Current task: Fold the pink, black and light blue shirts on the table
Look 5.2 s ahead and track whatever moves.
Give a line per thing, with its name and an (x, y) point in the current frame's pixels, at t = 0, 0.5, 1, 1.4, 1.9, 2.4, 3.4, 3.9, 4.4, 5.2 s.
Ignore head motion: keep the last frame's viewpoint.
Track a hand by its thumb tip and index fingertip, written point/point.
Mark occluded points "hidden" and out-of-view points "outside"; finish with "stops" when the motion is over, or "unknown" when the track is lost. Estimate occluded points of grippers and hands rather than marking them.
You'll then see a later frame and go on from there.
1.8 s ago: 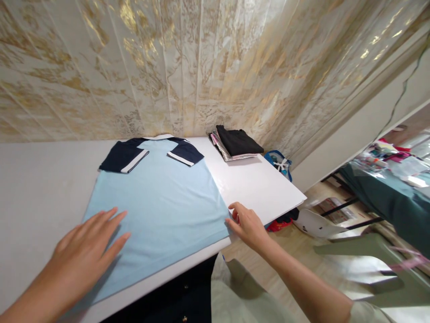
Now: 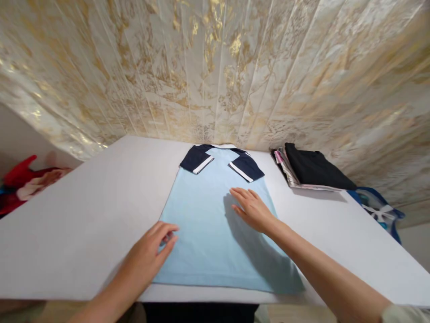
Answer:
light blue shirt with navy sleeves: (219, 201) (221, 202) (218, 199) (218, 199) (218, 197) (219, 194) (215, 188) (215, 191) (215, 193) (214, 198)
left hand: (180, 239)/(182, 236) (146, 262)/(137, 274) (172, 215)/(171, 205) (202, 207)/(203, 190) (234, 191)/(234, 182) (247, 184)/(246, 174) (232, 163)/(233, 160) (232, 164)/(231, 162) (234, 164)/(233, 163) (237, 172)/(236, 170)
right hand: (234, 205)/(229, 192) (171, 197)/(171, 183) (195, 200)/(194, 184) (226, 202)/(226, 185) (266, 173)/(267, 171) (260, 173)/(262, 174) (233, 157)/(230, 159) (229, 156)/(231, 149) (262, 219)/(257, 217) (243, 274)/(231, 257)

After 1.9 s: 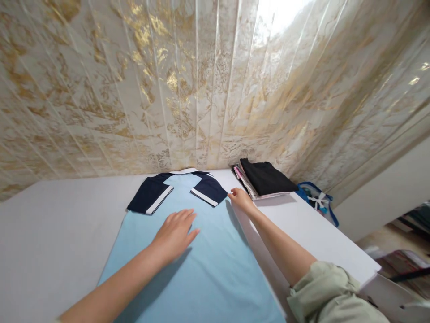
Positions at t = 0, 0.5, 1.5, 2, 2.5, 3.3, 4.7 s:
light blue shirt with navy sleeves: (183, 235) (184, 231) (177, 227) (178, 230) (175, 235) (171, 248) (169, 247)
left hand: (196, 228)/(196, 215) (211, 212)/(210, 200) (193, 191)/(193, 188) (193, 192)/(193, 190) (195, 192)/(194, 191) (197, 202)/(197, 199) (143, 282)/(151, 263)
right hand: (229, 194)/(230, 191) (224, 194)/(226, 195) (193, 185)/(191, 187) (191, 183)/(192, 175) (230, 252)/(226, 251) outside (179, 210)/(182, 195)

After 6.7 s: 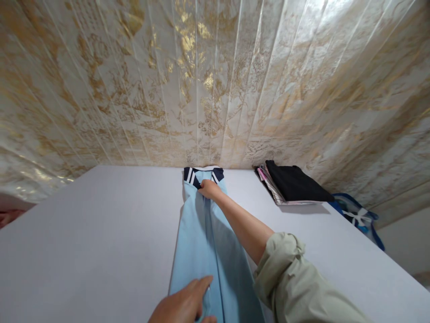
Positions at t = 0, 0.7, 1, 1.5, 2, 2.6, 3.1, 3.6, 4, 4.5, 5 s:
left hand: (204, 314)/(213, 281) (188, 189)/(188, 189) (194, 190)/(193, 188) (200, 193)/(198, 192) (204, 193)/(204, 193) (203, 192)/(203, 192) (201, 201)/(205, 200) (205, 217)/(203, 218) (204, 215)/(204, 218) (197, 206)/(204, 200) (201, 214)/(206, 203)
right hand: (201, 190)/(201, 187) (185, 226)/(184, 209) (204, 204)/(199, 200) (210, 197)/(210, 194) (210, 192)/(209, 190) (211, 192)/(209, 190) (220, 196)/(213, 194) (214, 215)/(214, 214) (211, 215)/(210, 216) (211, 209)/(207, 199) (208, 214)/(205, 201)

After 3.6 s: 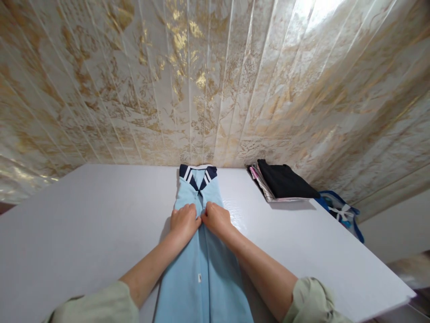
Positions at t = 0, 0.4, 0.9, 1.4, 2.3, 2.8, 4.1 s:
left hand: (197, 215)/(195, 216) (196, 213)/(196, 216) (189, 204)/(197, 198) (193, 212)/(198, 202) (210, 282)/(214, 288) (200, 280)/(196, 288) (195, 269)/(197, 244)
right hand: (206, 213)/(206, 212) (203, 213)/(202, 214) (203, 207)/(199, 197) (201, 212)/(197, 199) (213, 231)/(203, 221) (211, 231)/(203, 228) (206, 238)/(205, 219)

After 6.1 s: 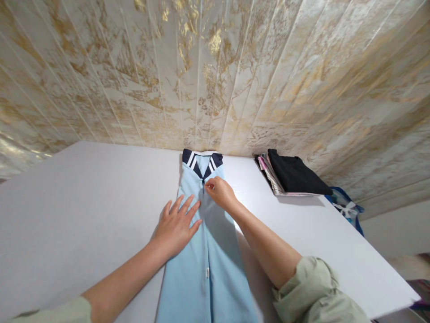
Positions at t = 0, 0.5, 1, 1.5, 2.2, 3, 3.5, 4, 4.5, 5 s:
left hand: (199, 220)/(200, 204) (199, 221)/(199, 204) (195, 189)/(196, 178) stops
right hand: (208, 187)/(206, 188) (205, 184)/(205, 184) (202, 186)/(200, 184) (205, 182)/(202, 179) (196, 164)/(197, 167) (229, 169)/(228, 172) (198, 165)/(198, 167) (197, 166)/(197, 167) (202, 161)/(201, 163) (197, 167)/(194, 166)

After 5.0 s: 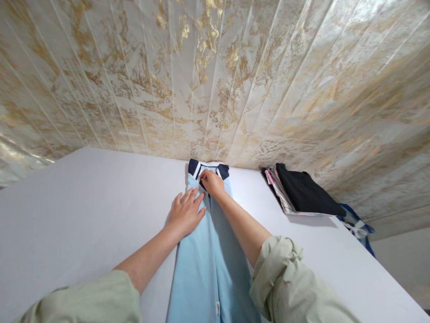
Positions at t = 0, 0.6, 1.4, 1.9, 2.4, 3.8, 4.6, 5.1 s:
light blue shirt with navy sleeves: (211, 231) (211, 231) (211, 231) (211, 231) (211, 231) (219, 242) (217, 243) (216, 239)
right hand: (204, 179)/(200, 177) (217, 169)/(218, 172) (397, 246)/(393, 243) (220, 213)/(214, 200) (220, 221)/(215, 207) outside outside outside

